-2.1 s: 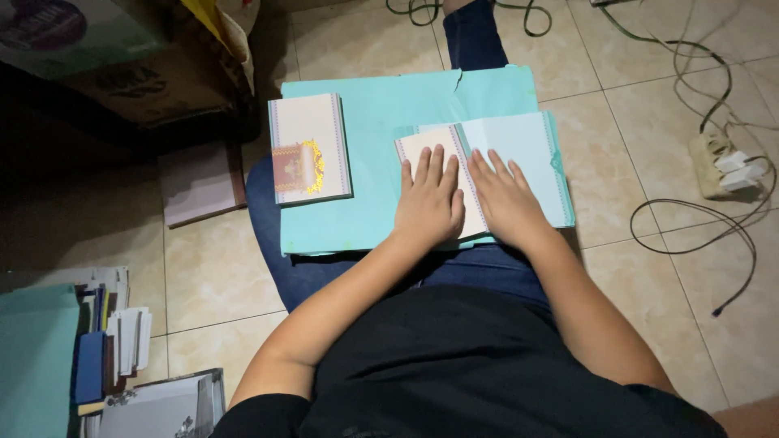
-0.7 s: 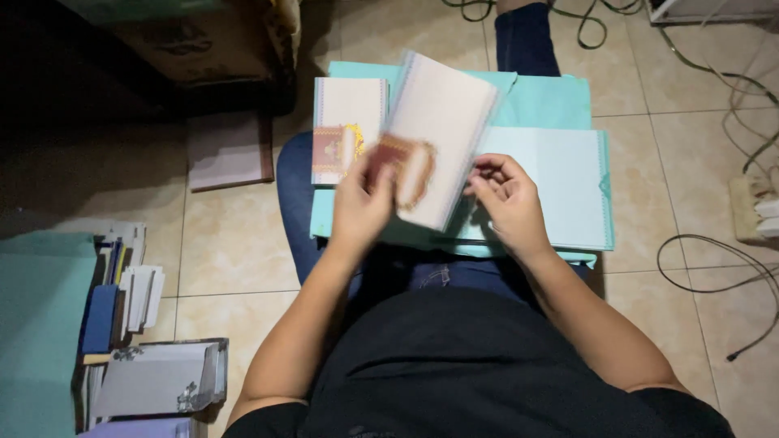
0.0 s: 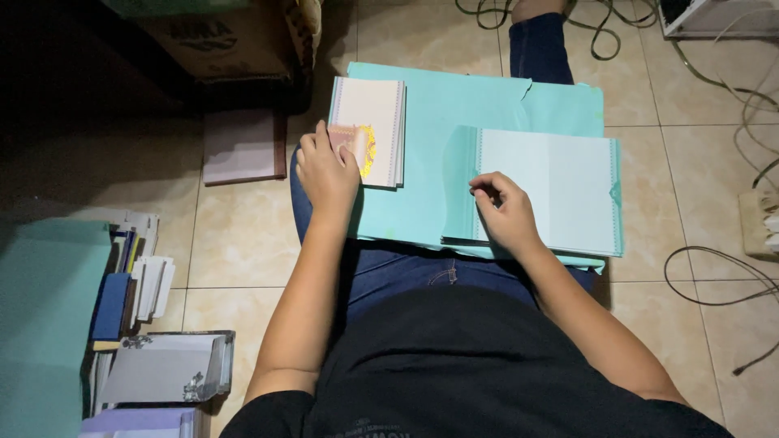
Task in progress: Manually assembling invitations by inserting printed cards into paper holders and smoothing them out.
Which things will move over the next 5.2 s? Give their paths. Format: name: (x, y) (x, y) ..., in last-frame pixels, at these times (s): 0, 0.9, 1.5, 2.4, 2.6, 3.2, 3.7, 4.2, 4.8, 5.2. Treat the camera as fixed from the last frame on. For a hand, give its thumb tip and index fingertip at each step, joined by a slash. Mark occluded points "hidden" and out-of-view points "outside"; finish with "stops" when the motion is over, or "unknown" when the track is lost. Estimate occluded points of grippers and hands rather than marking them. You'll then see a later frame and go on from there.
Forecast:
cream and teal invitation card: (366, 133) (387, 125) stops
cream and teal invitation card: (540, 192) (528, 182) (515, 176) (509, 191) stops
left hand: (344, 151)/(323, 125) (535, 207)/(548, 175) (491, 148)/(494, 126) (529, 163)/(536, 135) (529, 163)/(535, 136) (528, 163)/(534, 137) (530, 164)/(532, 134) (531, 167)/(530, 134) (530, 167)/(529, 132) (529, 156)/(539, 125)
right hand: (477, 192)/(470, 186) (569, 206)/(612, 193) (528, 213)/(529, 189) (545, 188)/(537, 157) (544, 213)/(536, 183) (545, 203)/(539, 173) (546, 168)/(542, 140) (545, 164)/(540, 136) (545, 208)/(532, 178) (542, 186)/(535, 157)

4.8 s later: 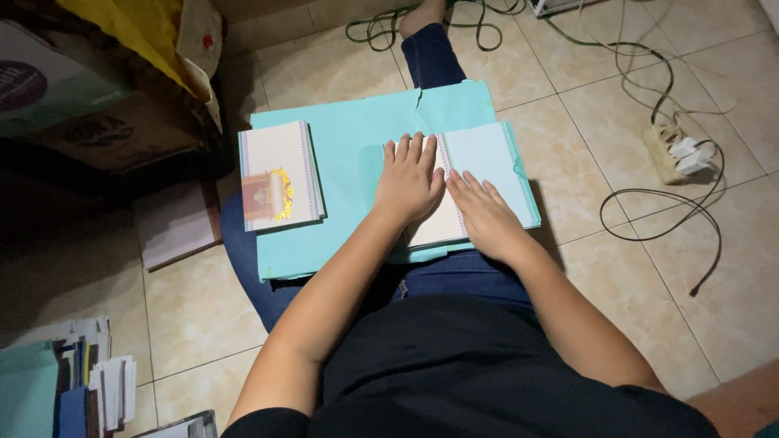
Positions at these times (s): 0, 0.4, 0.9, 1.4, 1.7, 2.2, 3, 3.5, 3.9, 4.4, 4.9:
cream and teal invitation card: (430, 195) (432, 195) (428, 195) (428, 198) (429, 195) (428, 196) (426, 194) (428, 194) (430, 197) (423, 189) (451, 171)
left hand: (440, 170)/(431, 139) (437, 160)/(439, 130) (446, 182)/(450, 154) (443, 170)/(439, 140) (441, 168)/(437, 139) (438, 168)/(432, 138) (440, 173)/(444, 145) (446, 169)/(453, 144) (439, 178)/(451, 153) (447, 185)/(460, 160) (402, 158)/(402, 151)
right hand: (465, 204)/(447, 179) (457, 184)/(444, 160) (460, 200)/(451, 174) (453, 218)/(450, 187) (452, 180)/(450, 151) (462, 202)/(447, 175) (460, 183)/(451, 154) (465, 205)/(458, 175) (460, 221)/(457, 202) (448, 235)/(447, 224) (480, 185)/(500, 155)

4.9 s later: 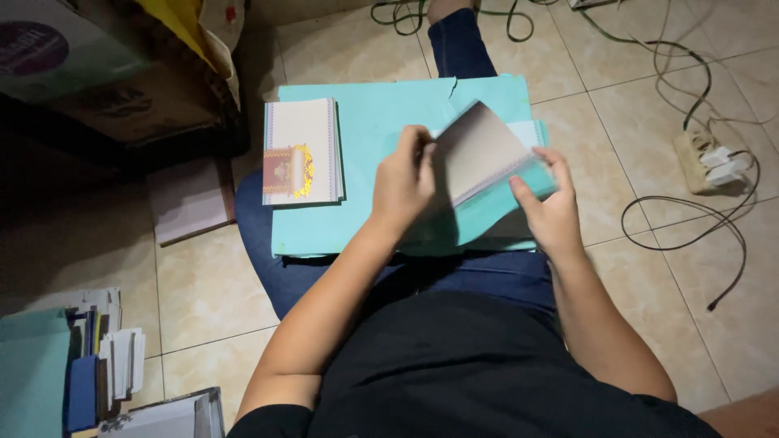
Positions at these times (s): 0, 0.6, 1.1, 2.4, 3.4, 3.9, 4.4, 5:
cream and teal invitation card: (477, 164) (429, 192) (430, 196) (429, 194) (432, 197) (424, 187) (418, 191) (427, 174)
left hand: (429, 147)/(430, 140) (446, 179)/(448, 143) (447, 184)/(447, 157) (443, 183)/(437, 152) (447, 181)/(436, 147) (440, 175)/(430, 142) (449, 180)/(432, 145) (447, 169)/(438, 131)
right hand: (505, 180)/(528, 151) (484, 194)/(475, 181) (476, 211)/(456, 185) (463, 174)/(447, 146) (474, 210)/(457, 182) (615, 164)/(592, 127) (714, 179)/(692, 152) outside

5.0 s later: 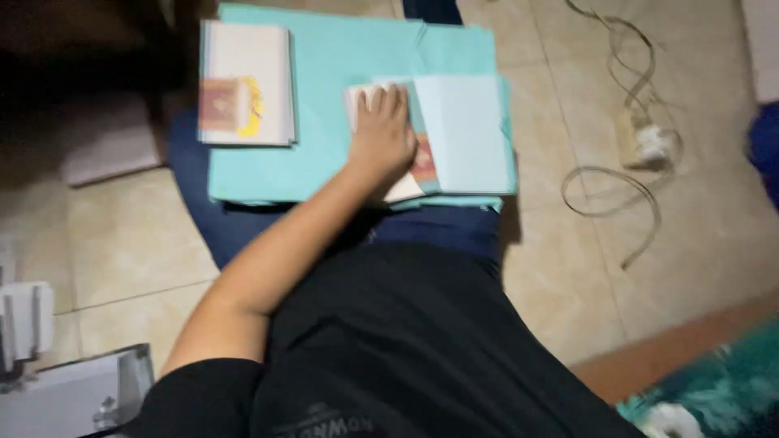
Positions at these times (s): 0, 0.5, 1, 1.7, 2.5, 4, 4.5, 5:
cream and teal invitation card: (392, 141) (404, 162) (407, 188) (389, 164) (390, 169) (390, 166) (400, 164) (389, 170)
left hand: (413, 137)/(407, 96) (417, 153)/(410, 116) (422, 177)/(428, 146) (405, 154)/(412, 117) (408, 152)/(411, 113) (397, 144)/(399, 124) (421, 153)/(425, 140) (409, 152)/(415, 122)

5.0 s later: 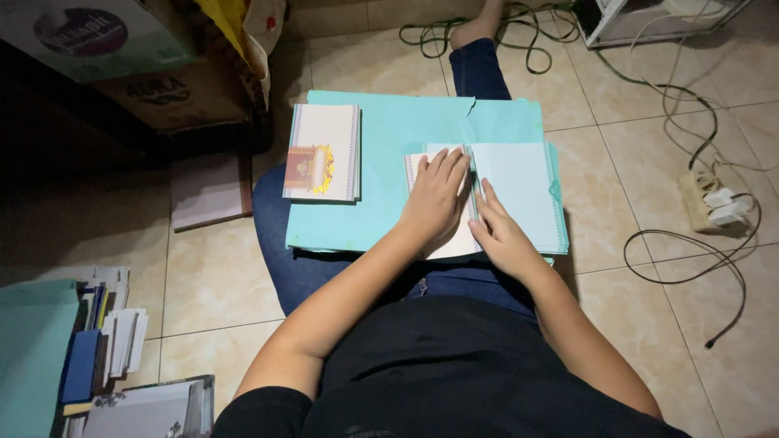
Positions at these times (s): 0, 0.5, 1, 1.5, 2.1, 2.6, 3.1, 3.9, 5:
cream and teal invitation card: (443, 204) (442, 205) (440, 203) (440, 204) (439, 204) (442, 202) (443, 199) (443, 201) (402, 165)
left hand: (462, 188)/(468, 162) (457, 193)/(462, 165) (453, 184)/(448, 154) (456, 185)/(450, 155) (453, 184)/(450, 156) (462, 185)/(466, 152) (469, 221)/(460, 181) (468, 214)/(457, 174) (389, 206)/(390, 154)
right hand: (477, 219)/(476, 188) (474, 202)/(467, 173) (474, 208)/(465, 178) (475, 216)/(466, 186) (474, 219)/(467, 190) (474, 207)/(468, 178) (469, 181)/(463, 153) (470, 182)/(466, 155) (486, 194)/(494, 175)

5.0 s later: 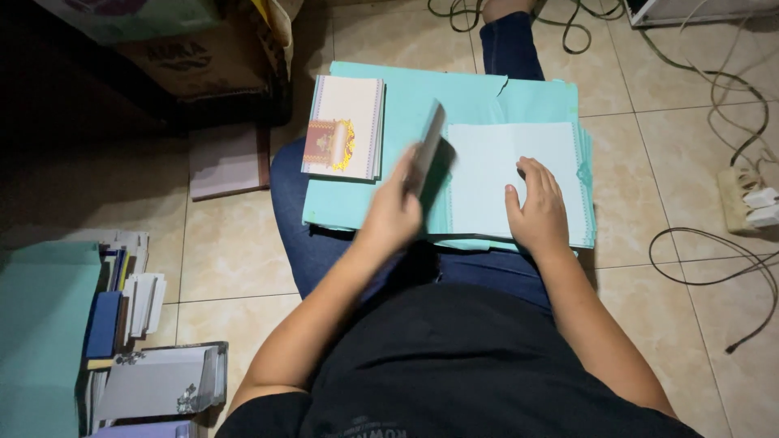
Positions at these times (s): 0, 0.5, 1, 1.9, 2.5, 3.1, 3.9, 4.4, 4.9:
cream and teal invitation card: (425, 152) (348, 131) stops
cream and teal invitation card: (509, 180) (509, 180) (510, 183) (490, 180) (486, 183) stops
left hand: (408, 194)/(412, 139) (323, 142)/(304, 108) (493, 187)/(498, 152) (471, 151)/(469, 115) (504, 161)/(516, 136) (500, 155)/(497, 127) stops
right hand: (510, 185)/(519, 165) (507, 190)/(516, 170) (540, 192)/(569, 168) (512, 215)/(509, 187) (523, 201)/(508, 170) (519, 186)/(513, 160) (505, 167)/(513, 135) (504, 189)/(512, 156) (508, 215)/(509, 180)

